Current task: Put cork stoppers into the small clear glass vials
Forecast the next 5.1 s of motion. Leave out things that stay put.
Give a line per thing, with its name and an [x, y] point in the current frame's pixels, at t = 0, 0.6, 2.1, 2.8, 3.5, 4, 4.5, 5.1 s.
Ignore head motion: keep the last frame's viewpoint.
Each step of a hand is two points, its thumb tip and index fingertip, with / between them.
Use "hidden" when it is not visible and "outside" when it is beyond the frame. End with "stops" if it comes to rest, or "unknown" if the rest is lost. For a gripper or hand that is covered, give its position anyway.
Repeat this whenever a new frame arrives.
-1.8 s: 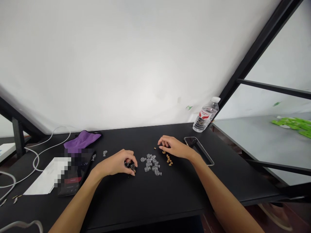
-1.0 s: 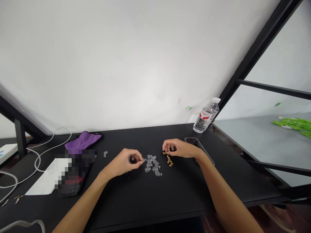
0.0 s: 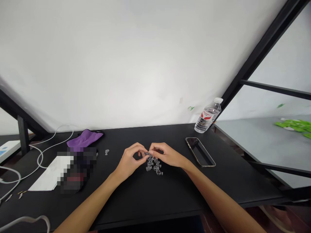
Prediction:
small cork stopper: [150, 154] [168, 150] hidden hidden hidden hidden hidden hidden
left hand: [148, 155]/[148, 154] [145, 156]/[145, 155] [130, 148]/[130, 150] [129, 150]/[128, 152] [129, 152]/[127, 153] [129, 155]/[128, 154] [128, 154]/[128, 155] [127, 153]/[127, 154]
right hand: [149, 152]/[151, 156] [167, 152]/[170, 152] [163, 135]/[165, 146] [161, 135]/[164, 147] stops

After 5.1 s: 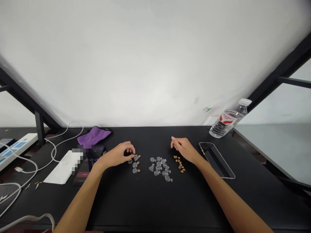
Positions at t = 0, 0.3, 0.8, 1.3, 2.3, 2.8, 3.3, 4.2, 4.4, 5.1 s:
small clear glass vial: [133, 155] [133, 154] [133, 153] [155, 156] [155, 160] hidden hidden hidden hidden hidden
small clear glass vial: [136, 159] [136, 159] [136, 159] hidden hidden hidden hidden hidden [137, 158] [156, 159]
small cork stopper: hidden [136, 154] [136, 153] [159, 155] [179, 153] [179, 156] hidden hidden hidden hidden
small cork stopper: [139, 156] [139, 156] [139, 156] hidden hidden hidden hidden hidden [140, 157] [159, 158]
left hand: [135, 155]/[135, 156] [134, 154]/[134, 156] [133, 153]/[133, 153] [155, 158]/[158, 158] [157, 160]/[160, 158] [161, 169]/[165, 169] [161, 169]/[165, 170] [146, 154]/[148, 154] [141, 155]/[141, 155] [156, 161]/[157, 161]
right hand: [172, 137]/[173, 149] [172, 138]/[174, 150] [172, 139]/[174, 151] [160, 153]/[163, 159] [178, 152]/[182, 155] [178, 158]/[181, 158] [176, 152]/[179, 155] [177, 153]/[179, 155] [177, 153]/[179, 155] [161, 157]/[164, 160]

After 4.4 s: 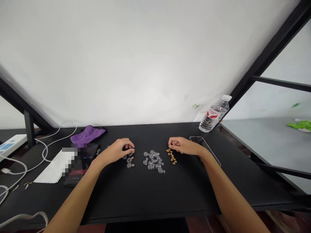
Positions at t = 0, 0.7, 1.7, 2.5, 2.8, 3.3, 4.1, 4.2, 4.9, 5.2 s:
small clear glass vial: [131, 153] [148, 152] [148, 154] [146, 153] [149, 164] [152, 171] [153, 169] hidden hidden hidden
small cork stopper: [134, 152] [151, 151] [152, 151] [157, 149] [170, 149] hidden hidden hidden hidden hidden
left hand: [135, 150]/[134, 150] [149, 153]/[149, 153] [149, 154]/[151, 152] [148, 154]/[151, 151] [151, 168]/[153, 164] [154, 176]/[158, 174] [155, 173]/[157, 171] [152, 167]/[154, 166] [128, 152]/[128, 149] [128, 158]/[128, 156]
right hand: [168, 147]/[171, 148] [153, 149]/[156, 153] [151, 149]/[158, 155] [157, 148]/[161, 153] [170, 149]/[173, 150] [174, 156]/[175, 154] [173, 157]/[174, 153] [171, 153]/[175, 151] [162, 138]/[168, 144] [163, 138]/[168, 144]

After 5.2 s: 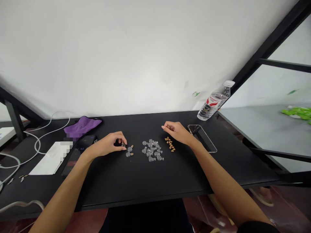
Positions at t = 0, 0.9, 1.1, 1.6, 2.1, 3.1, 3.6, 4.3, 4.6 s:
small clear glass vial: [123, 146] [146, 137] [147, 139] [144, 142] [145, 144] hidden hidden hidden hidden
small clear glass vial: [129, 150] hidden hidden hidden hidden [130, 149] [131, 147] [146, 146] [144, 151]
small cork stopper: hidden [149, 138] [149, 138] [160, 133] [170, 137] hidden hidden hidden hidden
small cork stopper: [132, 146] hidden hidden hidden hidden [132, 147] [135, 145] [149, 143] [164, 136]
left hand: [127, 148]/[127, 146] [147, 141]/[150, 135] [146, 142]/[149, 136] [143, 141]/[146, 139] [142, 146]/[144, 145] [131, 146]/[130, 144] [134, 147]/[132, 146] [146, 146]/[146, 146] [144, 154]/[145, 152]
right hand: [162, 127]/[167, 132] [149, 139]/[152, 143] [150, 138]/[152, 141] [159, 133]/[164, 137] [170, 138]/[173, 140] [167, 137]/[172, 139] [159, 138]/[163, 140] [150, 141]/[153, 144] [163, 136]/[166, 138]

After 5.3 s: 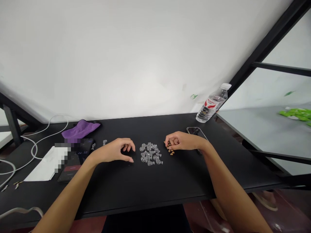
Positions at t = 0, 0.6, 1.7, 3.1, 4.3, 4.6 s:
small clear glass vial: hidden [133, 152] [145, 153] [148, 154] [141, 161] hidden
small cork stopper: hidden [136, 153] [148, 153] [150, 153] [168, 146] hidden
left hand: [135, 161]/[134, 153] [134, 153]/[135, 152] [149, 156]/[148, 153] [151, 160]/[148, 155] [143, 166]/[143, 163] [143, 167]/[140, 162]
right hand: [168, 150]/[168, 148] [165, 147]/[165, 146] [149, 155]/[154, 155] [150, 155]/[154, 158] [169, 148]/[170, 147] [169, 149]/[170, 147]

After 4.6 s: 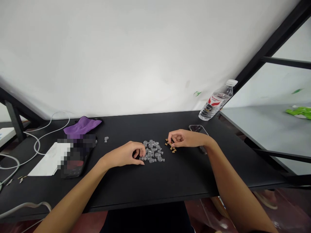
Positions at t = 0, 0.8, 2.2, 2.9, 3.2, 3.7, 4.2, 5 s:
pile of small clear glass vials: [152, 151] [152, 151] [152, 151] [155, 153] [156, 152] [155, 154] [153, 151] [145, 155]
left hand: [145, 164]/[142, 159] [146, 167]/[142, 160] [149, 166]/[144, 155] [158, 171]/[165, 150] [156, 166]/[165, 158] [156, 166]/[165, 157] [156, 163]/[162, 159] [154, 163]/[153, 136]
right hand: [171, 146]/[171, 145] [164, 147]/[163, 144] [165, 140]/[168, 141] [160, 137]/[163, 139] [160, 136]/[163, 139] [160, 136]/[163, 138] [162, 133]/[163, 135] [149, 141]/[146, 133]

